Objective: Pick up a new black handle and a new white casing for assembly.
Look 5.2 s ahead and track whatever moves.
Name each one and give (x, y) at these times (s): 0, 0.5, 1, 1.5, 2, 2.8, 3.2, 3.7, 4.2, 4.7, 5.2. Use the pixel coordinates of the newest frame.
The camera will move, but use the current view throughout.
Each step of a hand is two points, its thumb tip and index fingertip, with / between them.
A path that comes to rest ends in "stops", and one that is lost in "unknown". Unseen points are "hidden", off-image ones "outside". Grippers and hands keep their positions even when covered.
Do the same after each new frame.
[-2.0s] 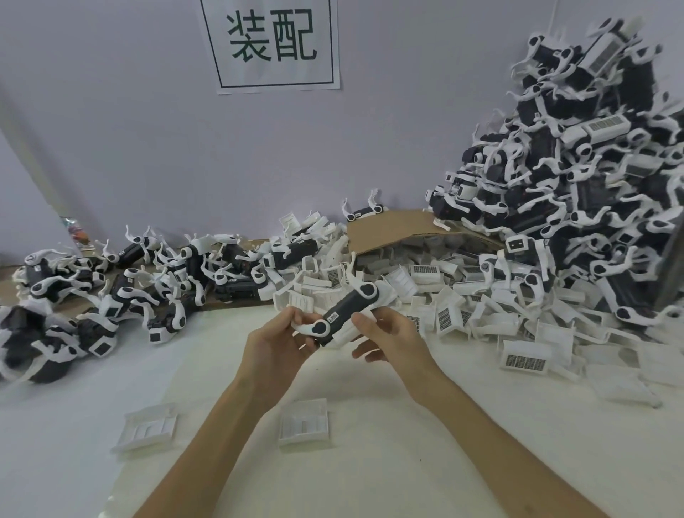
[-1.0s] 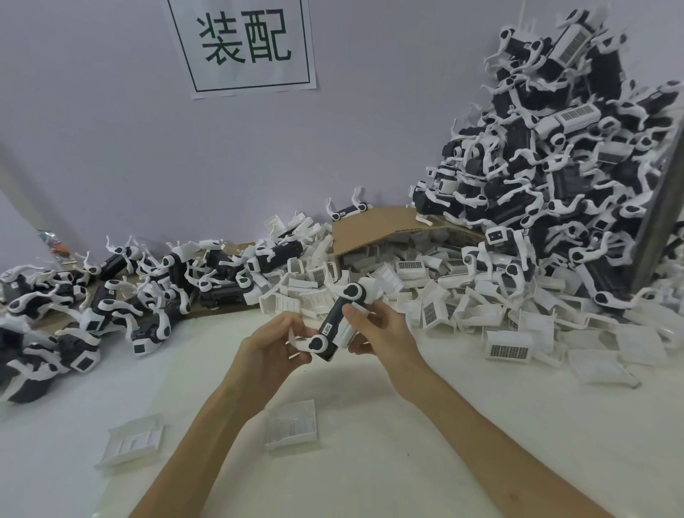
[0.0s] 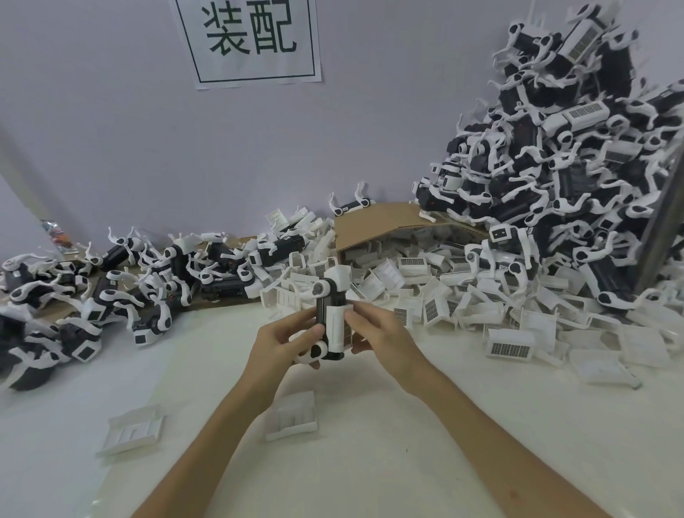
black handle with white arms: (331, 317) (334, 320) (329, 328) (329, 326) (329, 325) (324, 329) (318, 330) (318, 328) (318, 331) (323, 329) (323, 326)
white casing with grid label: (337, 327) (340, 328) (342, 332) (343, 330) (338, 328) (331, 331) (324, 336) (320, 337) (321, 336) (325, 332) (325, 328)
left hand: (324, 326)/(331, 307) (328, 329)/(330, 313) (333, 326)/(333, 306) (333, 329)/(334, 306) (331, 330)/(332, 308) (326, 322)/(335, 313) (326, 320)/(330, 298) (323, 318)/(325, 301) (316, 312)/(328, 306) (316, 315)/(332, 313) (318, 309)/(333, 309)
right hand: (345, 310)/(329, 315) (349, 305)/(337, 306) (330, 326)/(332, 309) (330, 325)/(347, 311) (348, 318)/(343, 307) (334, 323)/(339, 310) (326, 327)/(336, 315) (324, 327)/(338, 320) (324, 329)/(333, 327) (318, 336)/(318, 323) (315, 338)/(320, 317)

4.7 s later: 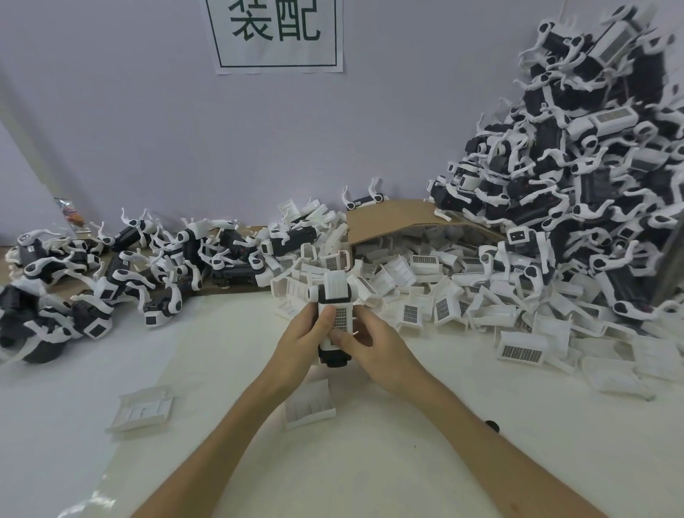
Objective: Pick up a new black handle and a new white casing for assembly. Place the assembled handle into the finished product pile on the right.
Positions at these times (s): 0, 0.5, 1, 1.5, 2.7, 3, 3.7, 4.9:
black handle with white arms: (336, 320) (336, 318) (331, 306) (350, 292) hidden hidden hidden hidden
white casing with grid label: (338, 324) (338, 320) (333, 305) (350, 283) hidden hidden hidden hidden
white casing with grid label: (310, 404) (310, 404) (310, 404) (310, 404) (310, 404) (310, 404) (312, 395) (311, 369)
left hand: (330, 306)/(345, 306) (333, 301)/(346, 302) (320, 291)/(342, 296) (309, 300)/(327, 300) (308, 311)/(320, 323) (343, 342)/(347, 351) (348, 353)/(343, 361) (344, 323)/(312, 351)
right hand: (330, 328)/(330, 315) (327, 329)/(332, 309) (319, 350)/(347, 284) (356, 304)/(356, 299) (368, 323)/(365, 300) (384, 334)/(373, 308) (382, 314)/(373, 304) (396, 328)/(372, 310)

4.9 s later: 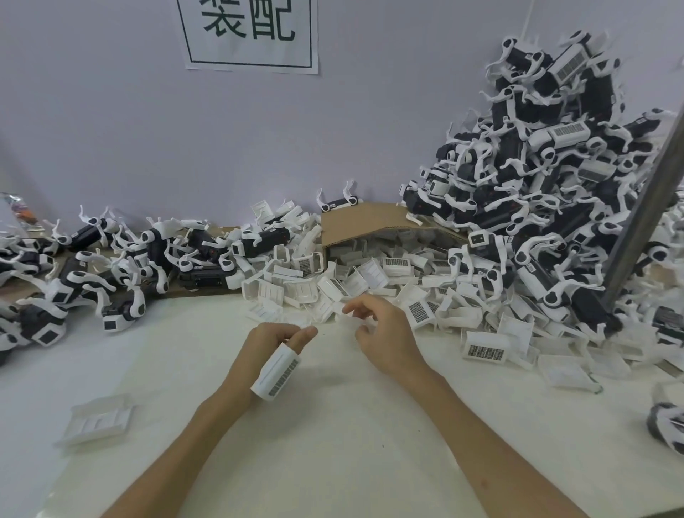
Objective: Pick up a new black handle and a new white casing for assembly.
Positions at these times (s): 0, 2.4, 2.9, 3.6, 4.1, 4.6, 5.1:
white casing with grid label: (276, 373) (331, 346) (361, 300) (401, 300) (369, 289) (347, 300) (347, 301)
black handle with white arms: hidden (266, 229) (277, 272) (323, 296) (341, 312) stops
left hand: (315, 325)/(282, 355) (271, 252)/(284, 257) (273, 300)/(271, 315) (298, 321)/(294, 339) (302, 324)/(321, 326) (307, 316)/(325, 331) (308, 318)/(311, 337)
right hand: (367, 330)/(344, 312) (327, 328)/(345, 338) (354, 311)/(370, 306) (388, 304)/(390, 281) (358, 289)/(366, 282) (353, 300)/(343, 298) (362, 289)/(342, 300)

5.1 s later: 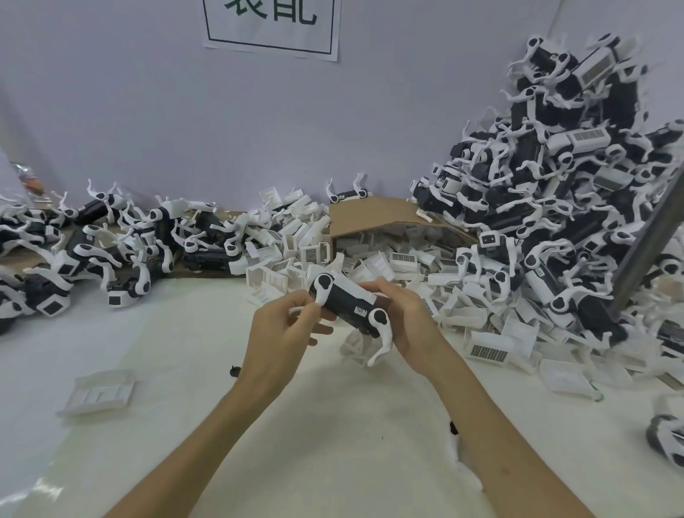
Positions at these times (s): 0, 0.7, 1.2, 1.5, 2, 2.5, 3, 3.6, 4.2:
white casing with grid label: (357, 292) (345, 296) (336, 299) (330, 302) (329, 302) (328, 303) (325, 303) (325, 305) (327, 319)
black handle with white arms: (349, 304) (338, 303) (334, 298) (328, 300) (328, 300) (326, 302) (324, 301) (324, 301) (325, 310)
left hand: (316, 306)/(318, 325) (299, 288)/(300, 289) (331, 294)/(341, 279) (327, 301)/(332, 283) (321, 293)/(334, 283) (316, 290)/(331, 284) (323, 299)/(330, 286) (322, 299)/(328, 287) (328, 303)/(334, 295)
right hand: (371, 281)/(350, 290) (352, 293)/(325, 298) (337, 302)/(329, 283) (327, 316)/(327, 287) (328, 308)/(331, 290) (327, 310)/(323, 292) (335, 306)/(325, 289) (330, 309)/(327, 281) (336, 298)/(328, 288)

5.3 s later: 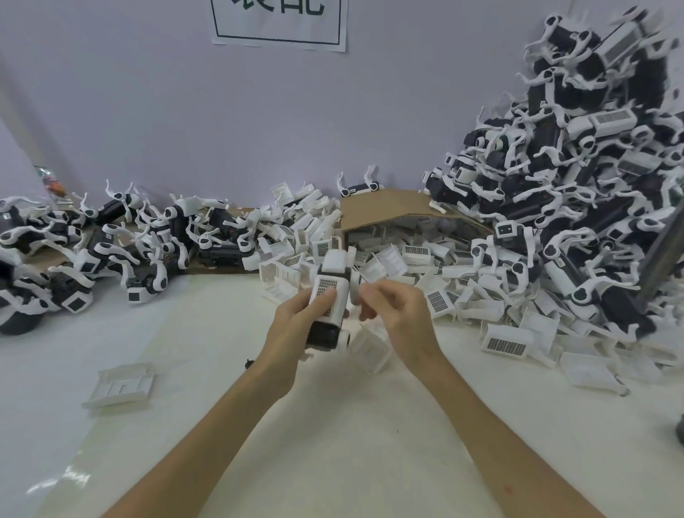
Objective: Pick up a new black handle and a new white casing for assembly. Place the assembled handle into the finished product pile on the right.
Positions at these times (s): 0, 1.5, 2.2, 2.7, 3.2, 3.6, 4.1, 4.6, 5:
black handle with white arms: (329, 301) (432, 159) stops
white plastic casing: (370, 349) (353, 343) (363, 330) (363, 329) (361, 331) (361, 331) (381, 338) stops
black handle with white arms: hidden hidden hidden hidden hidden hidden (172, 285) (218, 294) (277, 289)
black handle with white arms: hidden hidden hidden hidden outside (28, 350) (74, 345) stops
left hand: (340, 287)/(343, 297) (218, 287)/(189, 256) (156, 275)/(110, 251) outside (127, 288)/(89, 249) (171, 292)/(143, 249) (159, 282)/(166, 279) (207, 277)/(212, 272) (269, 305)/(274, 293)
right hand: (361, 286)/(354, 300) (348, 349)/(345, 331) (362, 328)/(368, 335) (363, 328)/(369, 335) (359, 329)/(363, 333) (359, 328)/(358, 334) (387, 299)/(363, 275) (376, 291)/(361, 278) (378, 295)/(368, 264)

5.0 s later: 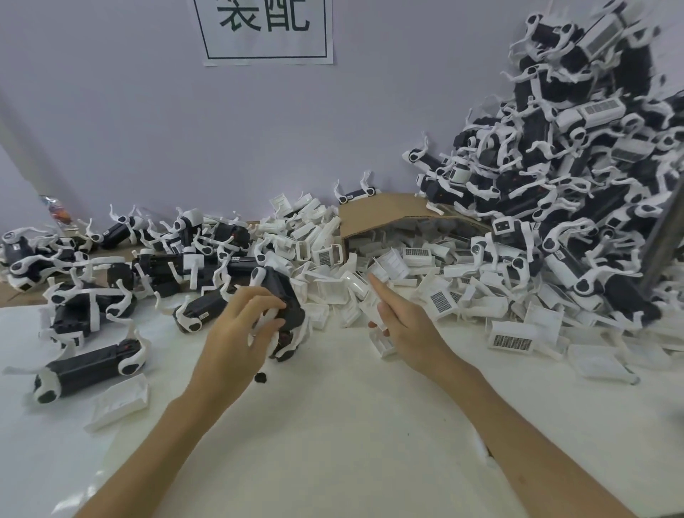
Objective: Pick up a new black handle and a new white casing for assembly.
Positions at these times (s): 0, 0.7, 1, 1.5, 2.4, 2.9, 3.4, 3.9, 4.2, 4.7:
white plastic casing: (357, 285) (364, 301) (358, 304) (357, 309) (347, 310) (376, 285) (382, 284) (353, 308) (344, 309) (343, 313)
black handle with white arms: (281, 301) (299, 308) (339, 321) (338, 320) (337, 321) (364, 295) (371, 296) (349, 326) (336, 329) (336, 326)
black handle with white arms: hidden hidden (309, 319) (302, 321) (295, 322) (301, 339) (256, 321) stops
left hand: (273, 317)/(278, 305) (291, 342)/(296, 313) (330, 358)/(333, 338) (333, 357)/(338, 340) (334, 365)/(343, 340) (304, 338)/(304, 307) (248, 302)/(253, 298) (350, 315)/(353, 328) (335, 315)/(342, 330) (333, 316)/(342, 319)
right hand: (381, 300)/(369, 270) (359, 315)/(363, 288) (349, 322)/(367, 311) (349, 316)/(371, 320) (335, 325)/(362, 325) (364, 299)/(391, 306) (369, 296)/(399, 304) (349, 325)/(373, 318) (344, 331)/(366, 328) (349, 312)/(357, 327)

